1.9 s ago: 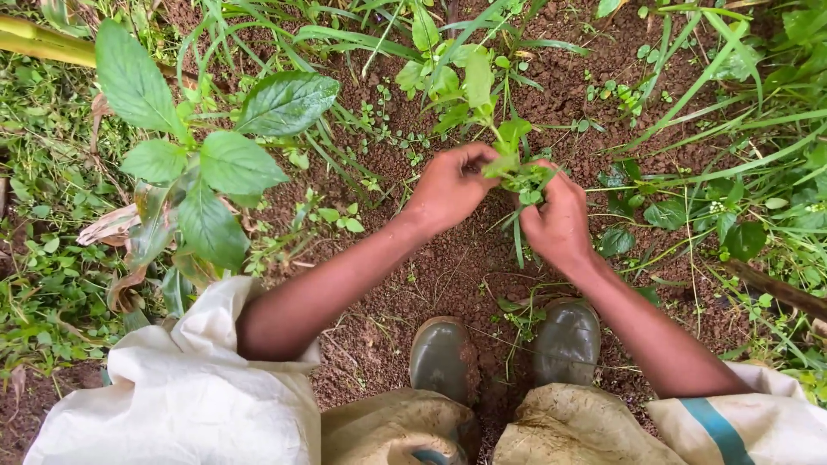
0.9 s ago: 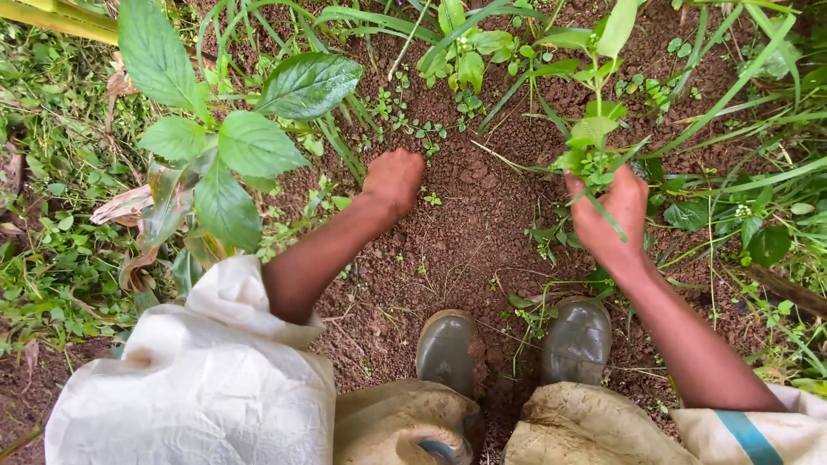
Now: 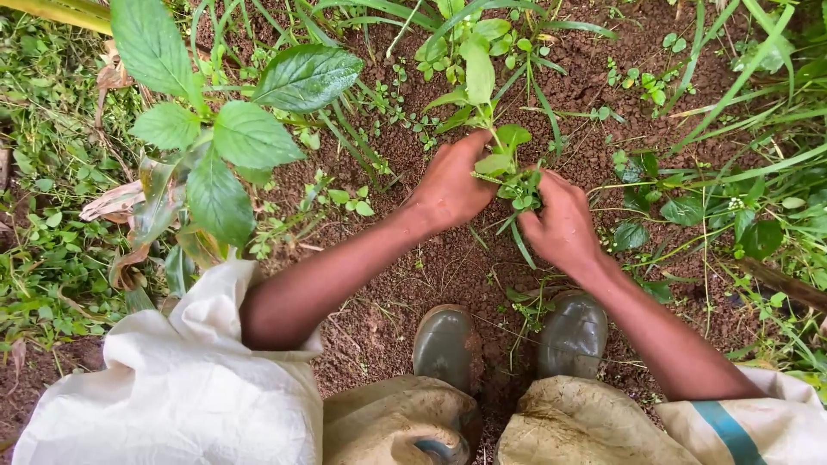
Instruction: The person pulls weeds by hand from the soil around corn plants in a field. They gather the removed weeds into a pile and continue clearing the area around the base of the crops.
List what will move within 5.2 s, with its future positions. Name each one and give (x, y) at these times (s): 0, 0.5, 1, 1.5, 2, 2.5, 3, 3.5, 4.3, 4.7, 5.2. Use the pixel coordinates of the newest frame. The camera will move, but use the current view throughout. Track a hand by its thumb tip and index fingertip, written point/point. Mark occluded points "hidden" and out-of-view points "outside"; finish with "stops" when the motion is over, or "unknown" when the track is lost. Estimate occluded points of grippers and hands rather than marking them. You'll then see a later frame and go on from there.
bunch of leafy weeds: (512, 174) (578, 147) (579, 154) (607, 153) (594, 159) (593, 159) (592, 161) (601, 159) (595, 164) (602, 161) (605, 156)
small round-leaved seedling: (349, 200) (349, 200) (349, 200) (349, 200) (371, 212) (364, 226) (365, 211) (298, 247) (339, 227) (314, 231) (229, 241)
left hand: (493, 197)/(504, 153) (425, 208)/(433, 188) (423, 216)/(440, 206) (355, 245)/(364, 233) (355, 214)/(371, 197) (344, 234)/(377, 205) (347, 227)/(369, 204) (315, 258)/(320, 244) (336, 231)/(346, 213) (319, 243)/(329, 227) (272, 240)/(281, 230)
right hand: (528, 209)/(514, 183) (567, 183)/(570, 157) (565, 184)/(569, 154) (576, 178)/(592, 188) (568, 185)/(592, 210) (564, 185)/(592, 206) (561, 184)/(587, 203) (569, 183)/(592, 197) (566, 186)/(591, 205) (572, 184)/(595, 203) (569, 180)/(593, 184)

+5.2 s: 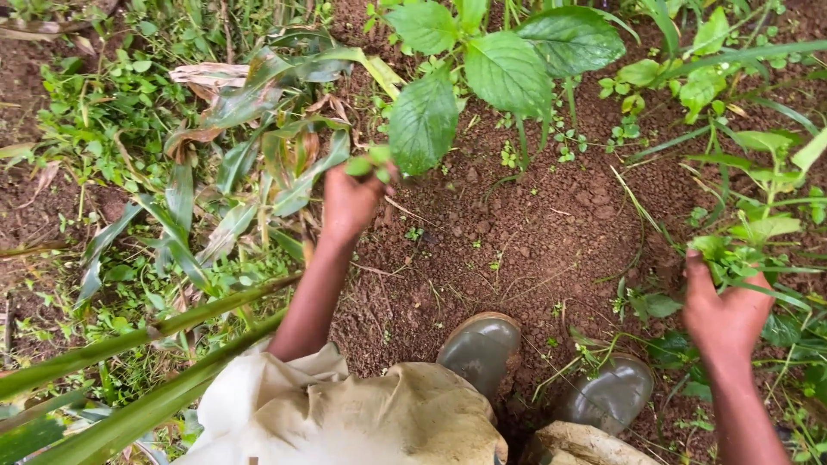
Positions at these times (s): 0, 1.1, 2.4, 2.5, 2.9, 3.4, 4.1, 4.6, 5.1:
bunch of leafy weeds: (739, 245) (724, 251) (722, 242) (698, 234) (440, 177) hidden hidden hidden hidden
left hand: (380, 179)/(395, 174) (430, 158)/(432, 136) (364, 145)/(321, 108) (366, 158)/(360, 132) (398, 223)/(395, 225) (397, 231)/(399, 236) (540, 214)/(532, 216) (640, 237)/(634, 223) (652, 202)/(676, 167)
right hand: (689, 252)/(709, 266) (680, 263)/(694, 301) (680, 269)/(694, 285) (667, 270)/(685, 246) (441, 228)/(448, 184) (254, 228)/(229, 149) outside (755, 258)/(728, 237) (720, 179)/(772, 112)

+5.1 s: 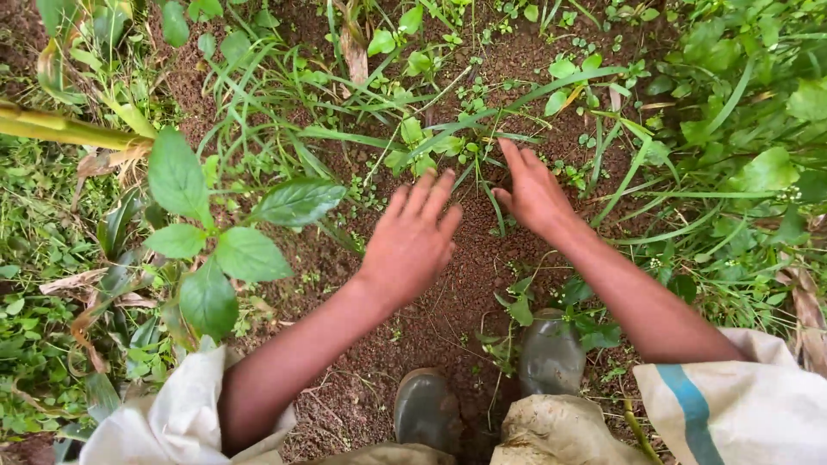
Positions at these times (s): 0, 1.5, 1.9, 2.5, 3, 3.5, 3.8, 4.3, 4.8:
long-bladed grass tuft: (478, 152) (504, 100) (534, 79) (544, 78) (542, 101) (555, 122) (547, 121) (547, 133) (502, 160)
left hand: (448, 247)/(452, 213) (417, 225)/(419, 184) (424, 223)/(421, 177) (419, 226)/(414, 183) (410, 232)/(410, 191) (410, 231)/(407, 190) (411, 230)/(406, 189) (408, 228)/(404, 188) (400, 230)/(396, 193)
right hand: (498, 196)/(501, 140) (496, 122)/(483, 140) (530, 81)/(516, 111) (540, 77)/(525, 114) (516, 142)/(521, 130) (532, 129)/(517, 129) (519, 156)/(516, 151) (510, 183)/(504, 192) (482, 206)/(478, 212)

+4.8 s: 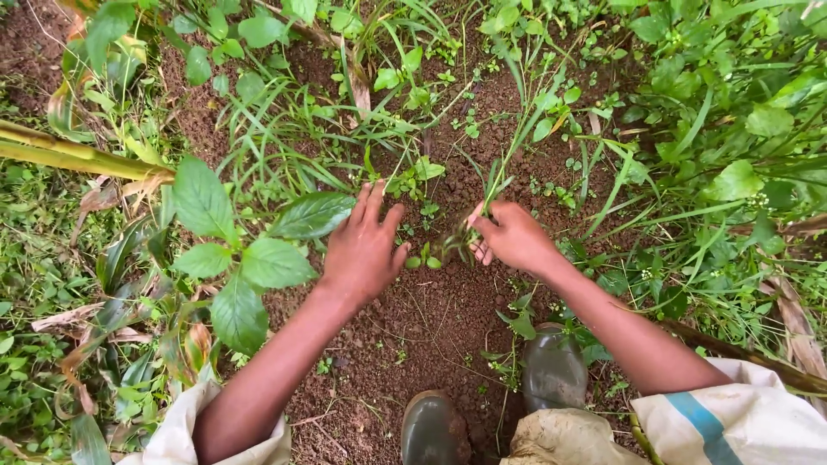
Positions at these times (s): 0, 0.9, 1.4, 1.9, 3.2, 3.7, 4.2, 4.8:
tall broad-leaved weed: (238, 254) (238, 254) (238, 254) (238, 254) (189, 255) (153, 277) (149, 278) (145, 289)
light green weed with thin stalk: (407, 174) (407, 174) (407, 174) (395, 169) (441, 152) (405, 147) (423, 130) (419, 184)
left hand: (405, 247)/(400, 213) (405, 248)/(404, 217) (425, 284)/(429, 265) (408, 298)/(409, 282) (304, 241)/(278, 196) (267, 251)/(250, 232) (271, 251)/(252, 232) (271, 258)/(261, 238)
right hand: (481, 224)/(477, 230) (488, 209)/(476, 174) (452, 202)/(443, 178) (414, 185)/(421, 212) (455, 191)/(459, 188) (411, 194)/(406, 184) (441, 144)/(431, 142) (415, 223)/(405, 207)

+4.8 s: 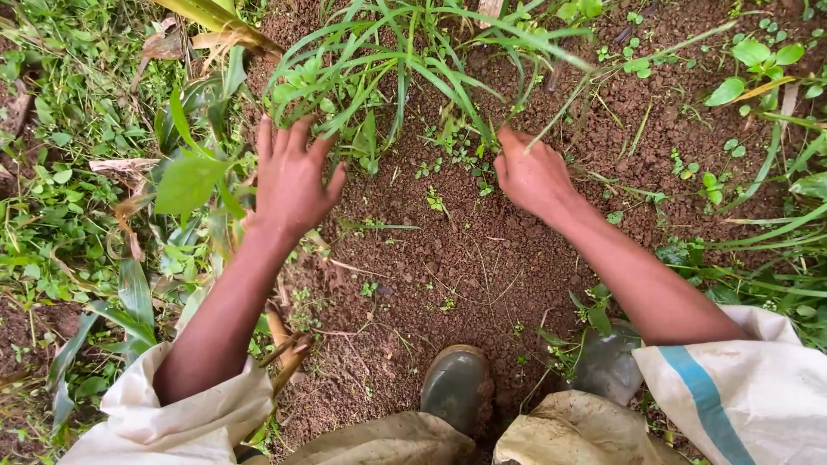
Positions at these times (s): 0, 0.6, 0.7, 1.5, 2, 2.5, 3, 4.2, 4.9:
tall broad-leaved weed: (213, 168) (215, 168) (211, 167) (218, 168) (217, 168) (220, 182) (300, 252) (240, 254) (244, 225)
light green weed with thin stalk: (543, 123) (529, 128) (515, 133) (492, 132) (513, 110) (539, 141) outside hidden hidden
left hand: (343, 165)/(337, 139) (346, 165)/(339, 142) (348, 165)/(339, 142) (348, 165)/(341, 141) (350, 164)/(343, 139) (352, 171)/(343, 134) (378, 212)/(359, 165) (317, 181)/(317, 163) (405, 254)/(404, 262)
right hand: (509, 166)/(501, 145) (513, 181)/(507, 168) (503, 184)/(499, 171) (506, 157)/(499, 174) (530, 140)/(514, 153) (570, 155)/(555, 169) (115, 197)/(123, 165) (535, 222)/(539, 214) (518, 219)/(500, 211)

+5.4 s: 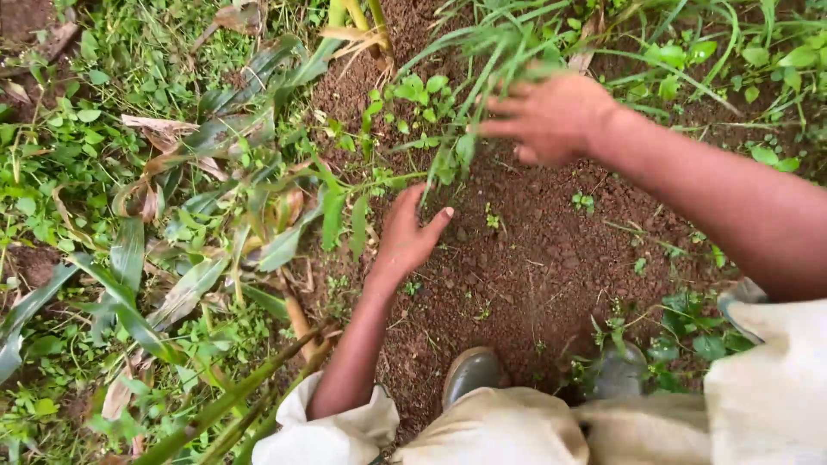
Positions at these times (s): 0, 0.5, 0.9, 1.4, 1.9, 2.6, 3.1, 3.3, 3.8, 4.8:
tall broad-leaved weed: (346, 194) (346, 194) (345, 163) (462, 57) (420, 65) (357, 85) (344, 82) (321, 90) (276, 105) (276, 105)
left hand: (450, 210)/(433, 186) (458, 209)/(450, 201) (477, 170)/(420, 132) (473, 120)/(480, 148) (452, 134)/(463, 163) (405, 99)/(424, 134) (380, 125)/(365, 128) (232, 90)/(182, 63) (393, 189)/(386, 155) (402, 150)/(409, 151)
right hand: (509, 163)/(469, 130) (569, 125)/(537, 65) (575, 110)/(559, 60) (578, 119)/(561, 71) (587, 121)/(564, 70) (569, 112)/(563, 63) (569, 114)/(562, 65) (573, 117)/(563, 68) (579, 119)/(565, 66) (476, 116)/(476, 105)

